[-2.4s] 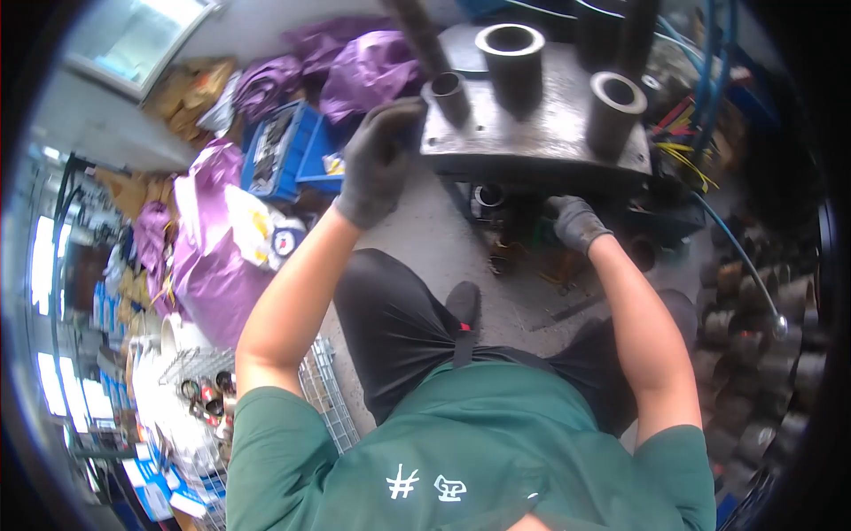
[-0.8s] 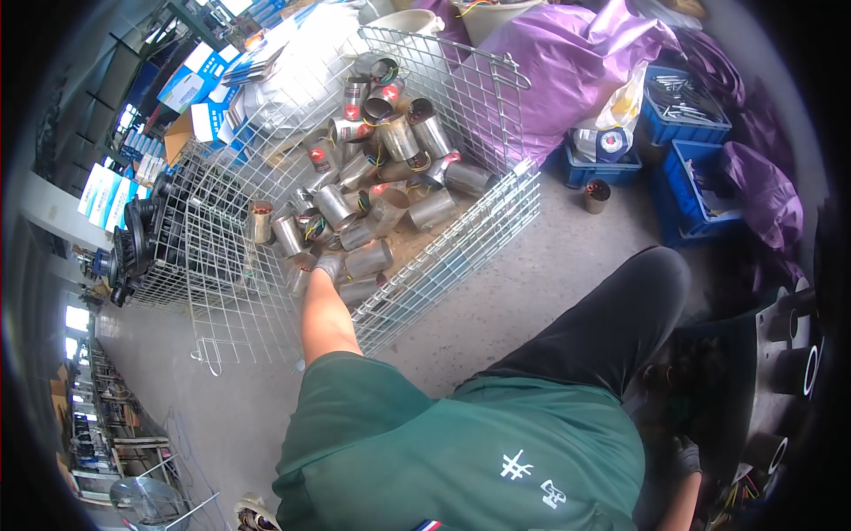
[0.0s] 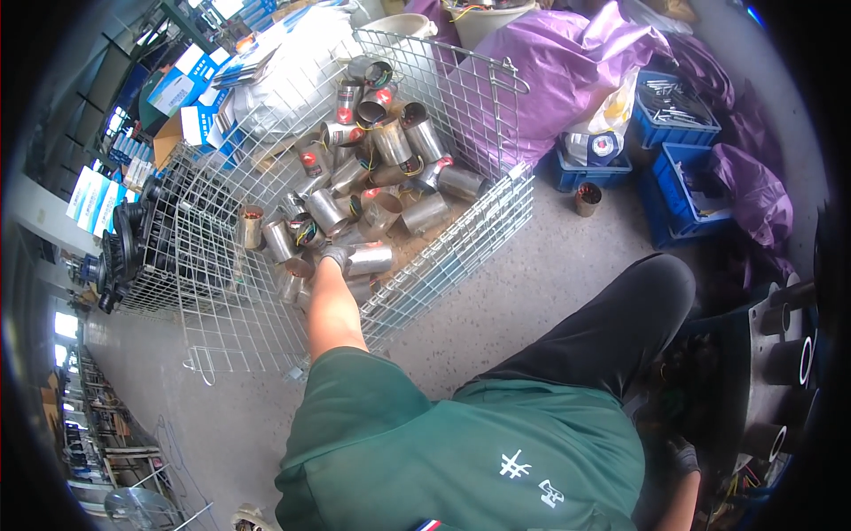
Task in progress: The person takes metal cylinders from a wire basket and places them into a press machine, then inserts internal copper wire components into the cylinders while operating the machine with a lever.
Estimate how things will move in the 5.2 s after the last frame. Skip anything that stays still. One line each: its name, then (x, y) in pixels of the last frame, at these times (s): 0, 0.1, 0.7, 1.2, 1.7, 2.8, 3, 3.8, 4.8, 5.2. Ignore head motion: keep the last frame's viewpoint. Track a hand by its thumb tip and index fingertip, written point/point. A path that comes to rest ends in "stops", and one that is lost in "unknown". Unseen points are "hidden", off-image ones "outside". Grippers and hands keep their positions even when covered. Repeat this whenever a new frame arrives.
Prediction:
shiny steel motor casing: (368, 259) (379, 260) (441, 171) (780, 370) (717, 441) (728, 450) (733, 464) hidden hidden hidden
left hand: (354, 248)/(349, 253) (371, 244)/(365, 250) (423, 161)/(413, 155) (785, 344)/(787, 338) (728, 412)/(725, 411) (753, 407)/(743, 414) (759, 391)/(753, 398) (686, 461)/(689, 453) (676, 460)/(680, 456) (671, 462)/(673, 457)
right hand: (667, 444)/(671, 434) (665, 450)/(670, 438) (692, 429)/(694, 414) (731, 431)/(750, 405) (712, 447)/(740, 452) (731, 470)/(734, 464) (740, 489)/(743, 473) unknown

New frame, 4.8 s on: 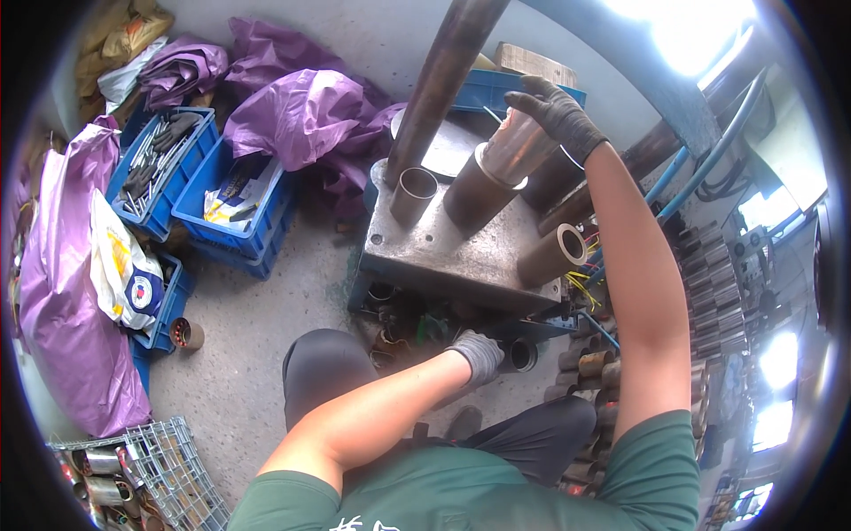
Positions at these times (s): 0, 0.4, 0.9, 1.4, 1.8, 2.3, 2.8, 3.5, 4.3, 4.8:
shiny steel motor casing: (516, 149) (513, 150) (513, 153) (534, 155) stops
narrow thick-walled steel tube: (551, 255) (551, 255) (551, 255) (551, 255) (551, 255) (520, 231) (504, 258) (554, 111) (524, 76) (503, 86)
left hand: (490, 377)/(489, 363) (489, 380)/(486, 369) (476, 386)/(477, 370) (478, 370)/(472, 355) (475, 327)/(478, 318) (508, 238)/(502, 196) (508, 252)/(495, 223) (561, 121)/(549, 77) (564, 94)/(540, 60) (463, 135)/(430, 97)
right hand: (504, 103)/(518, 85) (507, 103)/(509, 115) (505, 80)/(516, 90) (630, 367)/(636, 349) (645, 365)/(652, 350) (679, 268)/(683, 261) (669, 273)/(670, 269) (660, 352)/(660, 348) (655, 358)/(657, 351) (641, 380)/(646, 362)

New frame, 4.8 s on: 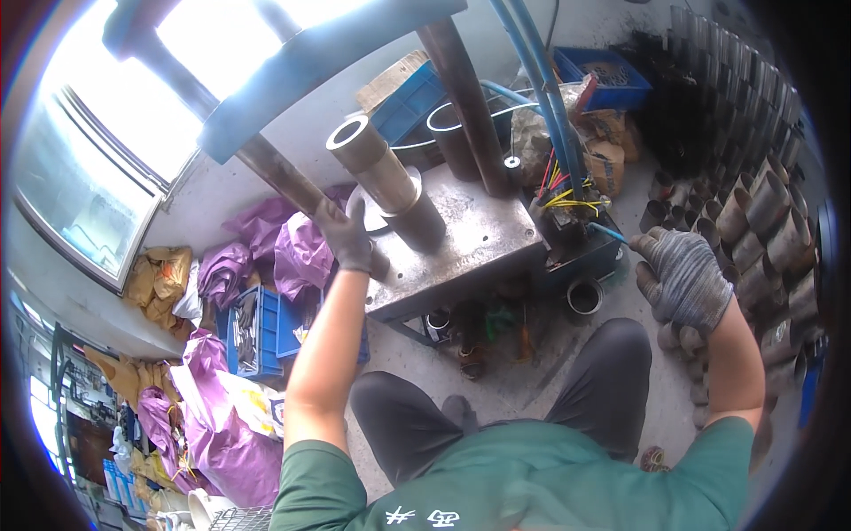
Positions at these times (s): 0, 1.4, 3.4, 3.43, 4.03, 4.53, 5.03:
narrow thick-walled steel tube: (358, 146) (339, 119) (355, 140) (354, 140) (359, 145) stops
blue lever with ball knob: (624, 240) (631, 277) (629, 274) (629, 274) (631, 275) (609, 196) (630, 273)
left hand: (363, 201)/(332, 197) (367, 116)/(333, 125) (380, 136)/(346, 145) (380, 136)/(346, 145) (387, 142)/(349, 148) (387, 142)/(355, 145) (392, 143)/(363, 143)
right hand: (645, 269)/(640, 244) (640, 351)/(653, 353) (641, 344)/(657, 348) (640, 344)/(656, 348) (641, 345)/(656, 347) (604, 124)/(603, 117) (648, 350)/(661, 345)

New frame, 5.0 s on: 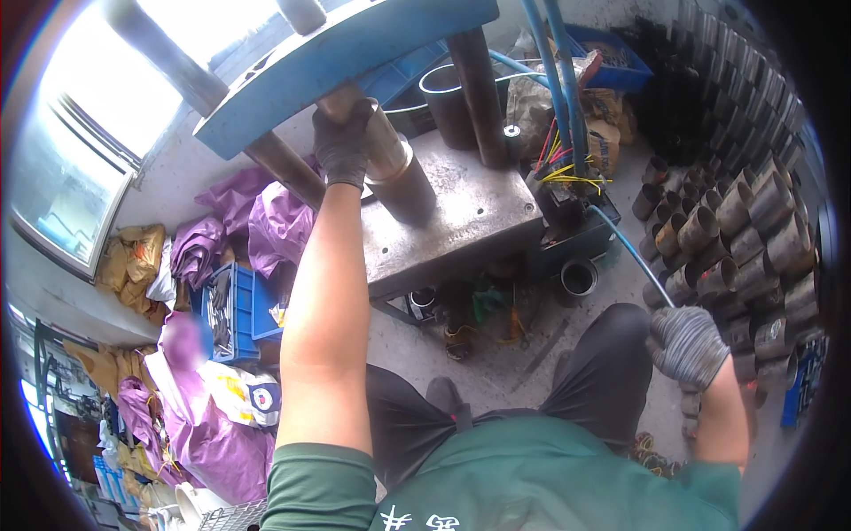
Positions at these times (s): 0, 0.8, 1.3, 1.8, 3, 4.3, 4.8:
shiny steel motor casing: (383, 146) (383, 146) (383, 146) (383, 146) (383, 146) (372, 145) (370, 130)
blue lever with ball knob: (634, 256) (632, 248) (630, 248) (631, 241) (614, 142) stops
left hand: (374, 104)/(340, 105) (373, 105)/(333, 96) (373, 106)/(332, 97) (374, 107)/(343, 99) (353, 105)/(336, 98) (371, 138)/(363, 119) (357, 125)/(354, 99)
right hand: (652, 339)/(664, 334) (657, 323)/(662, 314) (652, 321)/(661, 314) (654, 305)/(657, 291) (576, 44)/(601, 42) (594, 42)/(605, 55) (605, 66)/(608, 58)

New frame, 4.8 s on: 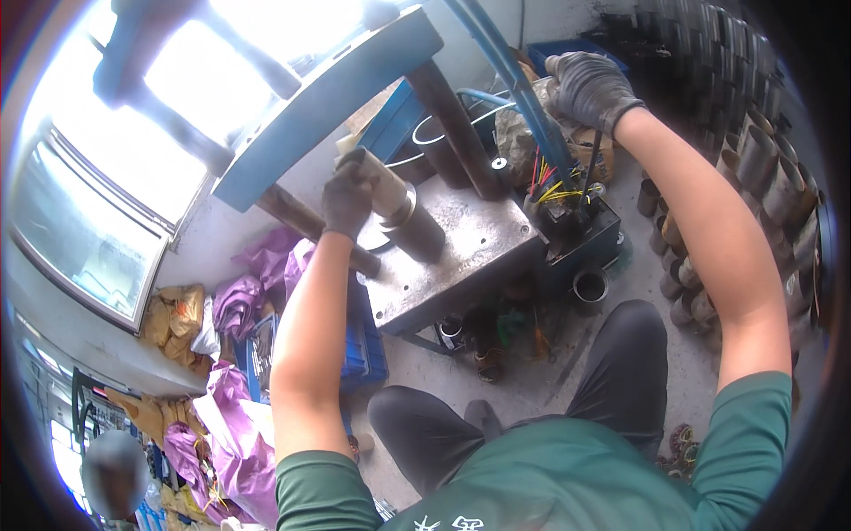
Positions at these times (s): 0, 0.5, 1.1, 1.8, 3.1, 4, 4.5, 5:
shiny steel motor casing: (378, 186) (376, 272) (374, 276) (371, 296) (446, 296) (495, 298) (682, 277) (734, 332)
blue lever with ball knob: (593, 153) (623, 207) (593, 225) (629, 226) stops
left hand: (367, 182)/(361, 161) (382, 270)/(374, 272) (403, 268)/(350, 262) (332, 306)/(363, 272) (467, 327)/(417, 272) (491, 324)/(471, 275) (477, 329)/(484, 301) (484, 344)/(491, 320)
right hand: (557, 87)/(560, 78) (633, 185)/(629, 174) (557, 281)/(536, 269) (492, 343)/(476, 331) (484, 291)/(475, 280) (513, 300)/(501, 279) (688, 284)/(686, 279) (737, 336)/(735, 348)

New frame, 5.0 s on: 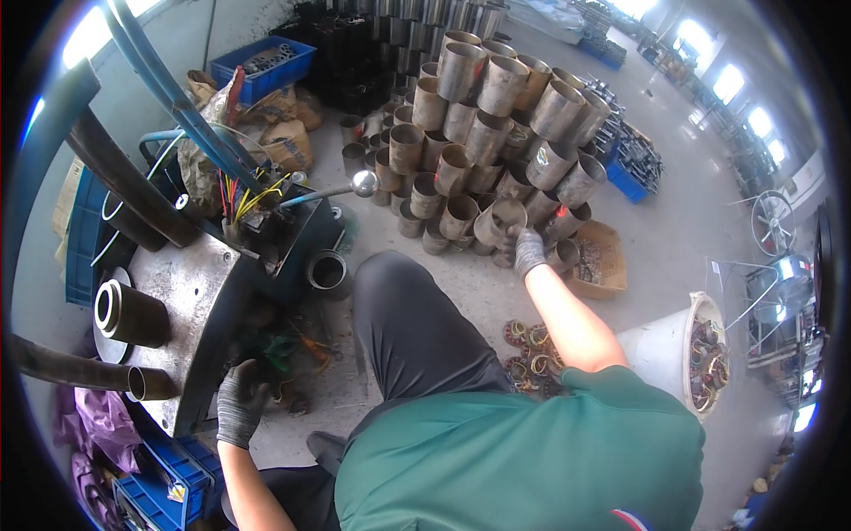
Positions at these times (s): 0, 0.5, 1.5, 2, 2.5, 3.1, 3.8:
shiny steel motor casing: (501, 224) (478, 190) hidden hidden hidden hidden hidden
narrow thick-walled steel tube: (112, 308) (112, 308) (110, 314) (129, 291) (201, 265) (213, 261) (218, 261)
wide dark steel sleeve: (140, 317) (140, 317) (140, 323) (147, 312) (199, 289) (205, 289) (180, 307)
copper-wound stator: hidden hidden hidden hidden (150, 328) (155, 369) (145, 425)
left hand: (263, 390)/(252, 364) (238, 390)/(224, 368) (142, 366)/(145, 362) (149, 351)/(153, 348) (165, 345)/(150, 340) (167, 358)/(161, 355) (190, 336)/(169, 320)
right hand: (507, 225)/(511, 236) (492, 188)/(484, 192) (117, 323)/(104, 308) (147, 321)/(112, 291) (193, 288)/(178, 247) (198, 277)/(194, 239) (201, 234)/(203, 238)

